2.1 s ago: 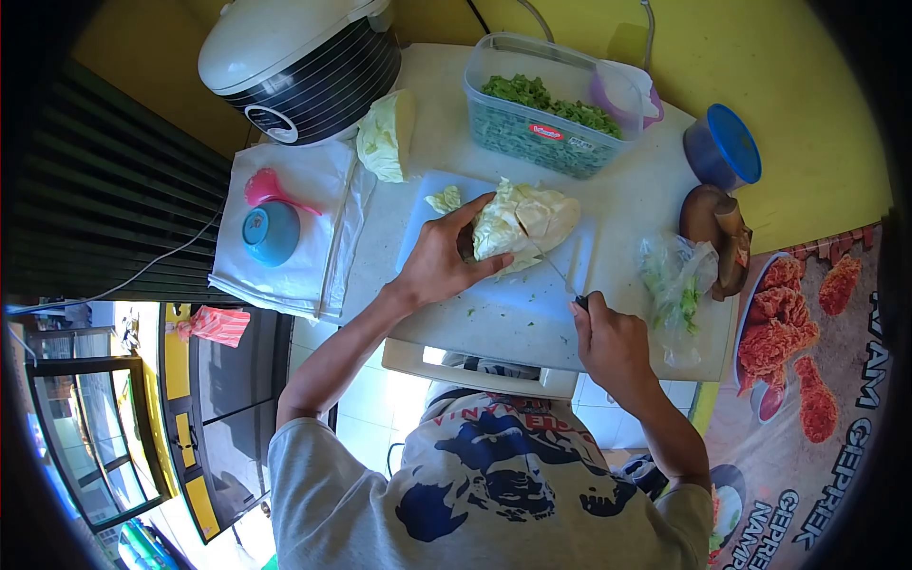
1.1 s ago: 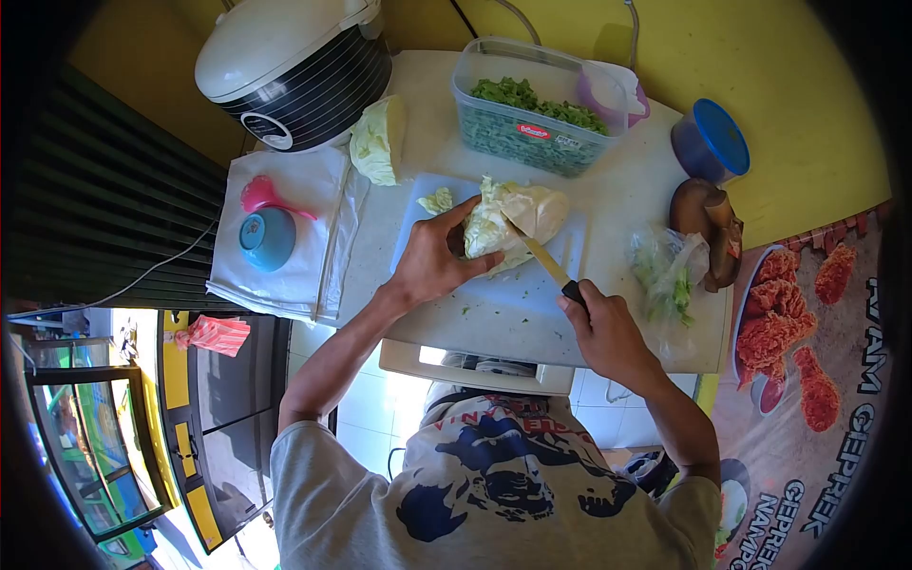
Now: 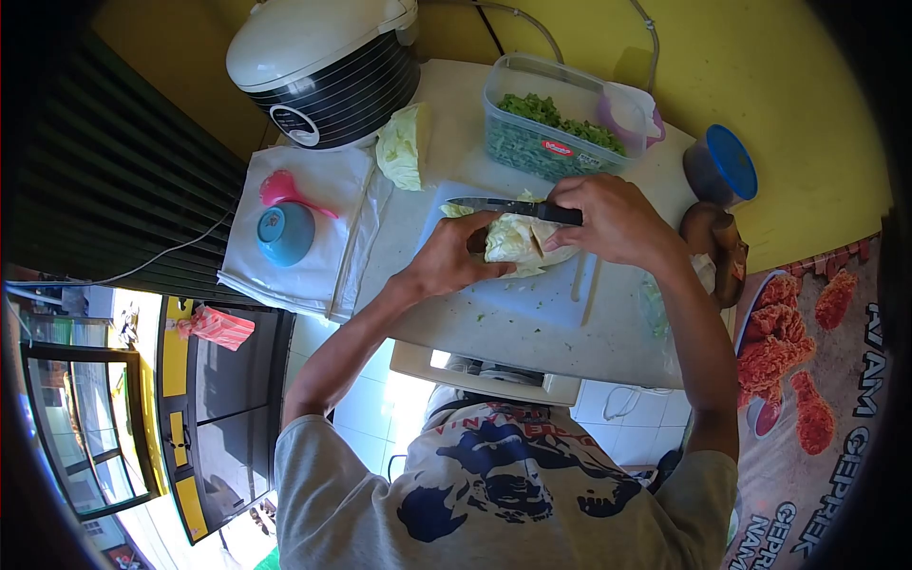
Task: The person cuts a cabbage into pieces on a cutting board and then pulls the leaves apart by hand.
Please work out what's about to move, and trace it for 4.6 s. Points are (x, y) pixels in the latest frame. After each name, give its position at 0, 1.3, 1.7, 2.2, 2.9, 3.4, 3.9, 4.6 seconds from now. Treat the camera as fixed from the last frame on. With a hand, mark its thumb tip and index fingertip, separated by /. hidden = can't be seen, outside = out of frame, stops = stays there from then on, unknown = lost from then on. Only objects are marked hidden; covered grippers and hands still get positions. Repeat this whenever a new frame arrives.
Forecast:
large cabbage chunk: (522, 241) (523, 234) (529, 232) (524, 224) (539, 227) (540, 226) (538, 227) (543, 240)
black-handled knife: (522, 208) (524, 183) (544, 176) (561, 194) (750, 280) (711, 278) (603, 225) (608, 225)
white cabbage core piece: hidden hidden hidden (555, 244) (710, 307) (682, 297) hidden hidden
small crinkled cabbage leaf piece: (455, 211) (455, 211) (455, 211) (455, 211) hidden hidden hidden (467, 231)
left hand: (507, 269)/(506, 218) (508, 268)/(521, 205) (506, 267)/(528, 202) (505, 258)/(513, 195) (513, 255)/(515, 193) (510, 258)/(512, 188) (464, 236)/(473, 206) (457, 245)/(462, 216)
right hand: (556, 244)/(559, 214) (552, 249)/(569, 228) (560, 254)/(578, 228) (565, 261)/(574, 231) (717, 313)/(734, 304) (700, 296)/(701, 306) (596, 253)/(601, 224) (579, 262)/(596, 245)

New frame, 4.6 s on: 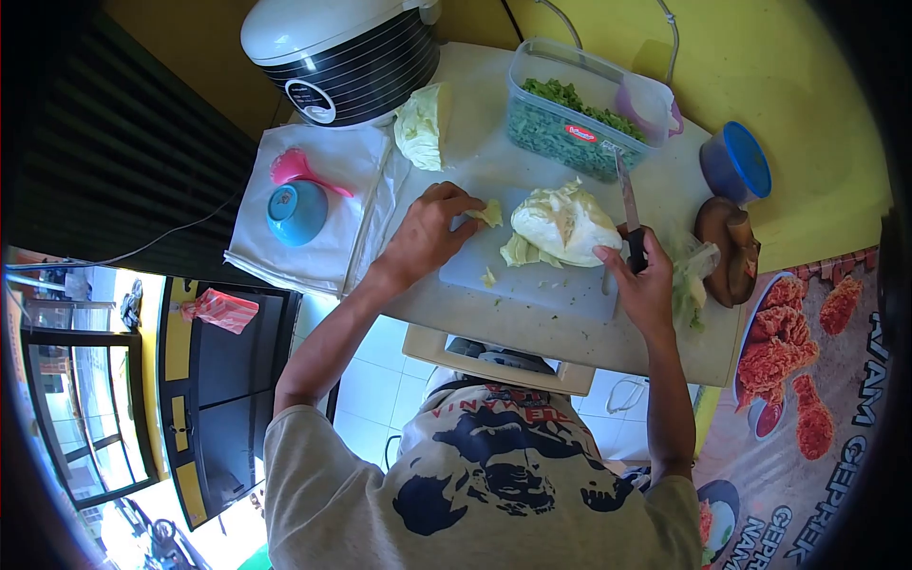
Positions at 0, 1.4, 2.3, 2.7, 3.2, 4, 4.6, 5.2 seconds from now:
black-handled knife: (630, 214) (737, 284) (538, 350) (583, 350) (569, 354) (567, 342) (551, 334) (732, 273)
left hand: (476, 228)/(483, 198) (497, 285)/(506, 271) (493, 263)/(500, 247) (499, 280)/(506, 263) stops
right hand: (600, 249)/(617, 233) (705, 299)/(708, 304) (562, 316)/(532, 294) (608, 324)/(580, 291) (588, 329)/(574, 295) (591, 317)/(575, 288) (578, 322)/(571, 292) (701, 280)/(698, 265)

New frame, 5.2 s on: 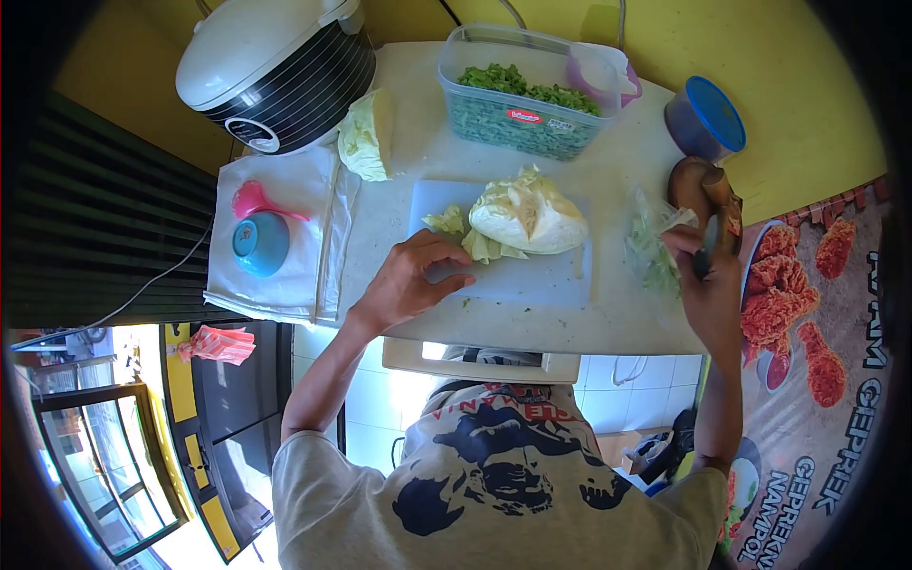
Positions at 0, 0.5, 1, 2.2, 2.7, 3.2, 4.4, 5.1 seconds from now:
large cabbage chunk: (527, 215) (527, 215) (520, 206) (451, 229) (448, 229) (448, 229) (401, 199) (408, 214)
black-handled knife: (710, 239) (669, 238) (592, 208) (585, 270) stops
small crinkled cabbage leaf piece: (446, 221) (446, 221) hidden hidden hidden hidden hidden (552, 223)
torn green cabbage leaf piece: (487, 248) (487, 248) (487, 248) hidden hidden hidden (544, 231) (570, 222)
tiny pale cabbage scrap: hidden hidden hidden (526, 178) (565, 188) hidden hidden hidden
left hand: (465, 281)/(465, 261) (481, 253)/(470, 191) (493, 226)/(489, 168) (427, 252)/(408, 203) (436, 245)/(406, 206) (435, 248)/(403, 208) (371, 209)/(346, 176) (377, 222)/(361, 193)
right hand: (677, 251)/(670, 236) (653, 249)/(661, 228) (559, 232)/(566, 191) (546, 198)/(544, 180) (583, 201)/(579, 182) (700, 282)/(704, 268) (456, 228)/(454, 205) (574, 233)/(577, 214)

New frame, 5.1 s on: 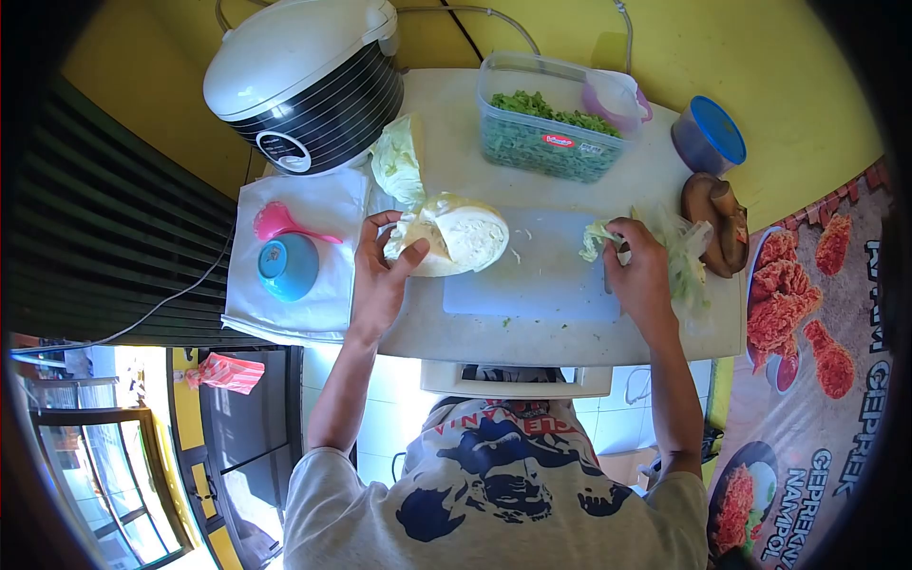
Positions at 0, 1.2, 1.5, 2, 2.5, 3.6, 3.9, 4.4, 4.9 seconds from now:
large cabbage chunk: (449, 235) (468, 227) (506, 253) (490, 257) (480, 258) (463, 262) (470, 256) (488, 265) (481, 266)
small crinkled cabbage leaf piece: (594, 239) (582, 256) (582, 256) (582, 256) (582, 256) hidden hidden hidden hidden
curved outer cabbage leaf: hidden hidden hidden hidden (538, 276) (568, 257) (551, 270) stops
left hand: (423, 242)/(401, 214) (432, 223)/(430, 210) (481, 235)/(465, 209) (509, 274)/(439, 201) (496, 285)/(433, 189) (402, 226)/(455, 198) (466, 256)/(419, 187) (496, 282)/(441, 205) (490, 274)/(433, 193)
right hand: (604, 250)/(607, 232) (533, 275)/(543, 223) (534, 265)/(538, 212) (508, 303)/(523, 236) (545, 290)/(538, 236) (563, 307)/(560, 242) (536, 314)/(548, 236) (513, 292)/(528, 239) (500, 325)/(512, 243)

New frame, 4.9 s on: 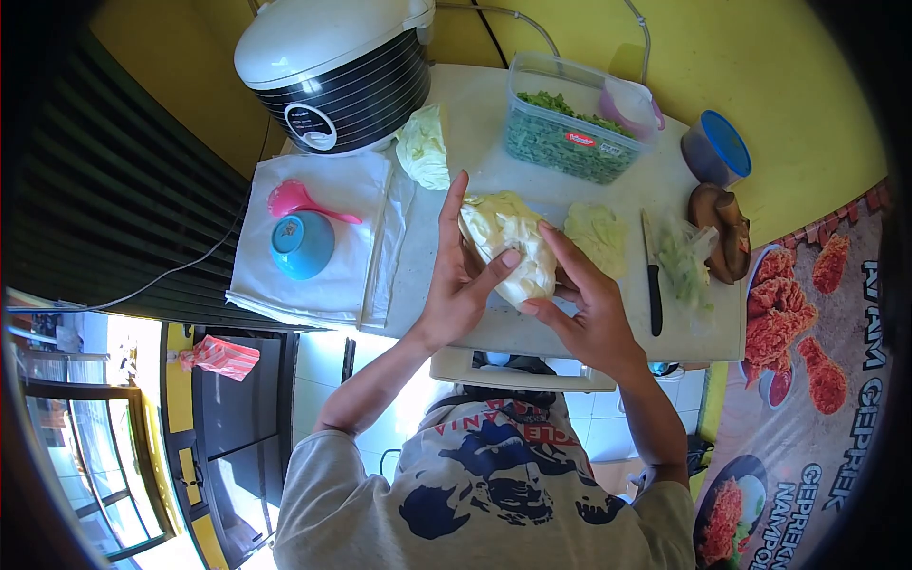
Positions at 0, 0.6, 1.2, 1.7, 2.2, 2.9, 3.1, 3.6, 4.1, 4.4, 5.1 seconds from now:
large cabbage chunk: (509, 247) (508, 242) (513, 247) (528, 241) (531, 263) (530, 282) (530, 283) (536, 254) (515, 232) (495, 227) (505, 222)
left hand: (516, 255)/(465, 175) (541, 281)/(458, 172) (470, 206)/(532, 211) (495, 226)/(527, 196) (490, 228)/(536, 222) (497, 236)/(531, 232) (511, 236)/(540, 235) (530, 258)/(517, 219) (505, 244)/(473, 197) (473, 218)/(471, 197) (487, 204)/(489, 197)
right hand: (525, 305)/(540, 226) (545, 277)/(545, 223) (518, 305)/(532, 212) (538, 269)/(557, 212) (541, 291)/(548, 223) (552, 295)/(539, 249) (552, 297)/(551, 266) (533, 309)/(563, 263) (549, 260)/(565, 194) (491, 299)/(531, 204) (529, 249)/(543, 198)

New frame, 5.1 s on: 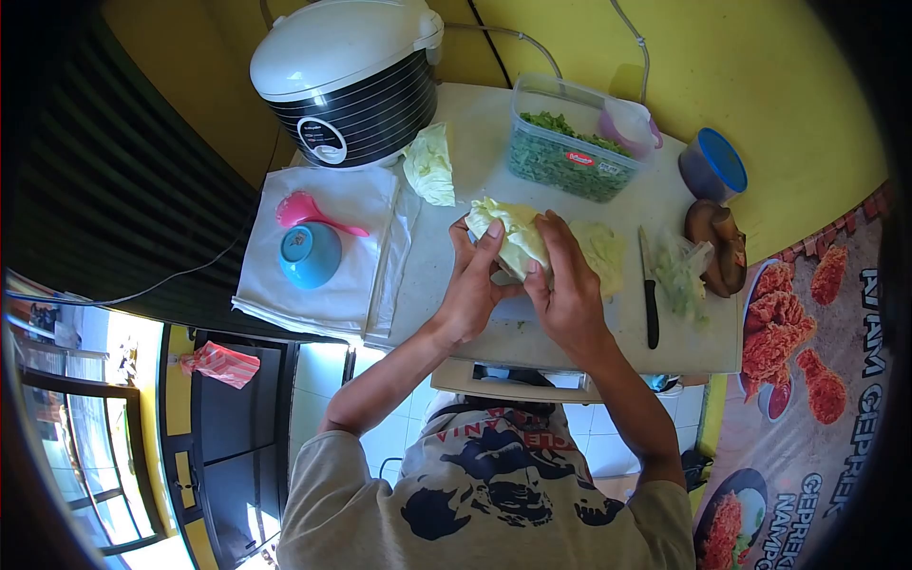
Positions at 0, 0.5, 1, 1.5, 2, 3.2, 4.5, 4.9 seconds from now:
large cabbage chunk: (507, 237) (521, 245) (525, 244) (522, 248) (514, 252) (487, 246) (503, 251) (474, 234)
large pale cabbage leaf: hidden hidden (560, 248) (565, 248) (577, 226) (590, 250) stops
left hand: (491, 219)/(492, 213) (517, 240)/(495, 201) (511, 235)/(488, 186) (491, 219)/(501, 198) (509, 268)/(520, 220) (465, 215)/(522, 218) (472, 208)/(533, 213) (448, 191)/(521, 207)
right hand: (530, 263)/(543, 214) (549, 267)/(545, 208) (566, 266)/(553, 207) (569, 272)/(557, 213) (572, 258)/(565, 219) (540, 287)/(540, 235) (538, 296)/(543, 282) (589, 261)/(596, 248)

